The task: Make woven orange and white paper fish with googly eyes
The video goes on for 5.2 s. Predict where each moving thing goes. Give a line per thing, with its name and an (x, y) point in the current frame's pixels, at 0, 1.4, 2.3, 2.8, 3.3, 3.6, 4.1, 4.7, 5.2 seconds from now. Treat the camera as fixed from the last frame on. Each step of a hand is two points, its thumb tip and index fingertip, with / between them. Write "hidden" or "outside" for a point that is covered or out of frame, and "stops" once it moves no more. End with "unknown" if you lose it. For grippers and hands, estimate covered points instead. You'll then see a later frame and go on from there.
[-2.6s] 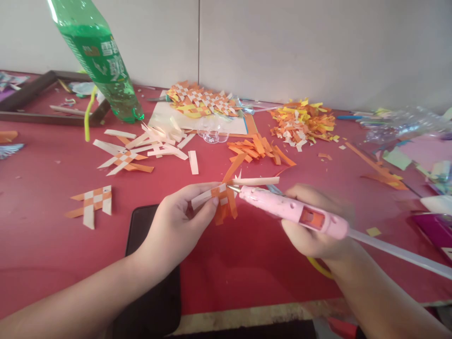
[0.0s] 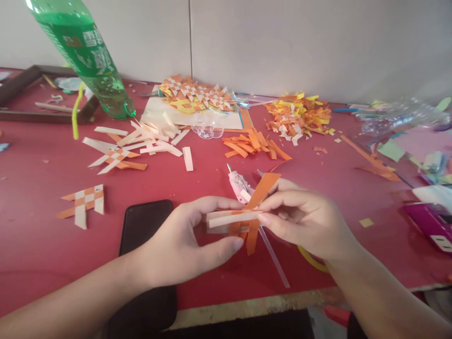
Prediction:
pink hot glue gun: (246, 194) (246, 194) (246, 194) (274, 166) (278, 211) (277, 211) (281, 208) (281, 208) (277, 199)
orange and white woven paper strips: (244, 220) (241, 226) (221, 195) (209, 181) (213, 185) (217, 188) (219, 191) (218, 190) (211, 182)
left hand: (243, 237)/(246, 213) (243, 228)/(241, 227) (211, 184)/(215, 191) (199, 175)/(203, 174) (205, 181)/(210, 178) (212, 185)/(216, 180) (213, 190)/(214, 178) (212, 188)/(217, 178) (200, 178)/(203, 170)
right hand: (257, 214)/(256, 217) (249, 218)/(254, 228) (274, 198)/(260, 182) (281, 181)/(284, 165) (265, 212)/(263, 205) (272, 209)/(270, 210) (277, 209)/(276, 213) (281, 209)/(281, 217) (277, 204)/(271, 201)

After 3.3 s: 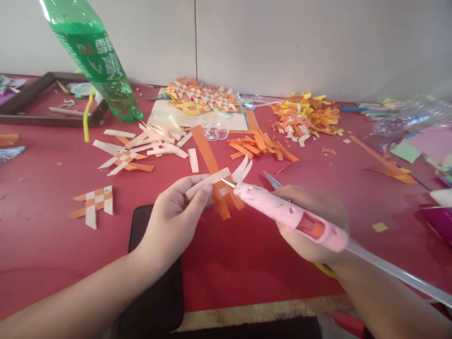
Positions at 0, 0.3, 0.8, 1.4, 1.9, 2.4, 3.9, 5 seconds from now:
pink hot glue gun: (288, 215) (287, 215) (291, 211) (291, 212) (286, 202) (248, 194) stops
orange and white woven paper strips: (220, 186) (224, 190) (226, 193) (225, 192) (218, 184) (232, 201) (244, 230) (242, 233)
left hand: (212, 183)/(216, 179) (219, 187)/(223, 182) (220, 192)/(221, 180) (219, 190)/(223, 180) (207, 180)/(210, 171) (226, 197)/(229, 196) (246, 217)/(243, 216) (248, 225)/(244, 228)
right hand: (273, 215)/(271, 208) (280, 212)/(279, 213) (286, 212)/(285, 216) (290, 212)/(291, 220) (285, 207)/(279, 203) (287, 197)/(274, 181) (268, 242)/(247, 234) (261, 230)/(268, 243)

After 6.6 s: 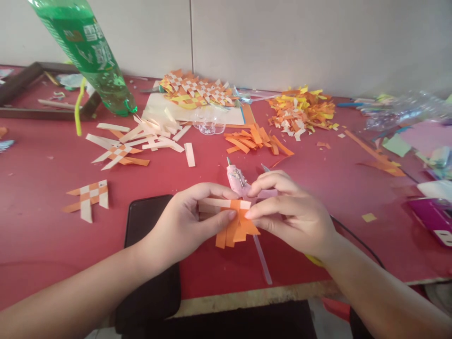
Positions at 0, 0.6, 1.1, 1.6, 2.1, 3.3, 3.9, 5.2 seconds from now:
orange and white woven paper strips: (236, 217) (244, 228) (238, 225) (238, 222) (242, 201) (235, 195) (230, 187) (238, 204)
left hand: (239, 214)/(236, 199) (249, 231)/(237, 216) (247, 231)/(234, 214) (246, 225)/(241, 206) (233, 201)/(217, 198) (234, 204)/(240, 205) (232, 194)/(236, 195) (240, 214)/(242, 208)
right hand: (250, 215)/(248, 218) (252, 217)/(255, 219) (243, 214)/(254, 205) (245, 221)/(252, 210) (270, 201)/(285, 159) (264, 194)/(256, 192) (248, 209)/(249, 209) (248, 211)/(249, 216)

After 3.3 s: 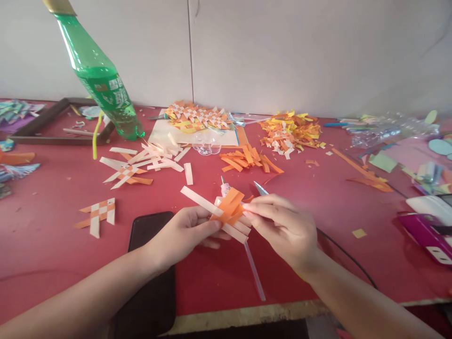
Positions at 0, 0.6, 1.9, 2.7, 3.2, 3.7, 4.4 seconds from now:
pink hot glue gun: (227, 191) (227, 191) (227, 191) (227, 191) (227, 191) (261, 187) (253, 223)
orange and white woven paper strips: (227, 213) (223, 205) (229, 221) (233, 230) (217, 202) (212, 198) (211, 196)
left hand: (226, 220)/(233, 222) (223, 212)/(229, 212) (230, 231)/(233, 225) (235, 245)/(235, 230) (215, 207)/(213, 204) (209, 203)/(210, 195) (209, 205)/(211, 197)
right hand: (252, 212)/(243, 210) (238, 225)/(239, 226) (237, 227)/(238, 232) (241, 232)/(228, 233) (252, 219)/(240, 201) (260, 199)/(264, 182) (257, 221)/(250, 221)

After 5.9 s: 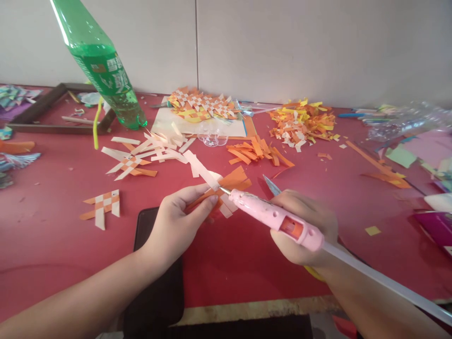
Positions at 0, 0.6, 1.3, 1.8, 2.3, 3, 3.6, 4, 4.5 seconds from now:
pink hot glue gun: (274, 218) (270, 219) (258, 207) (235, 201) stops
orange and white woven paper strips: (219, 188) (216, 187) (217, 186) (247, 243) (243, 238) (241, 238) (240, 240) (238, 210) (239, 209)
left hand: (217, 195)/(219, 189) (214, 193)/(215, 186) (211, 191)/(211, 183) (241, 242)/(252, 240) (235, 234)/(250, 227) (238, 228)/(250, 222) (242, 223)/(250, 224) (226, 205)/(226, 202) (227, 206)/(225, 210)
right hand: (275, 214)/(279, 226) (274, 215)/(278, 226) (268, 210)/(260, 199) (267, 216)/(256, 208) (253, 230)/(248, 234) (253, 236)/(247, 237) (257, 238)/(244, 238) (254, 231)/(266, 190) (257, 221)/(265, 197)

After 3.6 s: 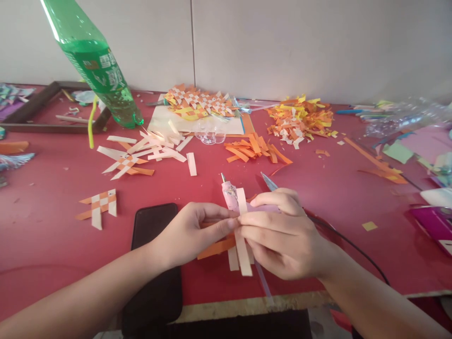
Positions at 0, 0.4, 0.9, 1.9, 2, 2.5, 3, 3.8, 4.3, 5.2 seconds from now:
pink hot glue gun: (232, 199) (232, 199) (232, 199) (232, 199) (232, 199) (232, 199) (232, 199) (276, 215) (277, 215) (277, 210)
orange and white woven paper strips: (237, 237) (235, 207) (236, 207) (240, 211) (239, 211) (239, 214) (221, 191) (215, 194) stops
left hand: (239, 221)/(248, 221) (223, 203)/(223, 200) (224, 203)/(222, 208) (238, 227)/(231, 216) (236, 221)/(227, 217) (239, 222)/(230, 217) (212, 192)/(214, 192) (213, 191)/(219, 192) (214, 193)/(220, 195) (215, 194)/(216, 192)
right hand: (254, 235)/(242, 235) (251, 228)/(263, 187) (254, 218)/(262, 194) (255, 215)/(264, 189) (253, 218)/(262, 190) (255, 210)/(265, 180) (268, 210)/(251, 194) (271, 214)/(261, 212) (278, 212)/(272, 220) (279, 210)/(272, 213)

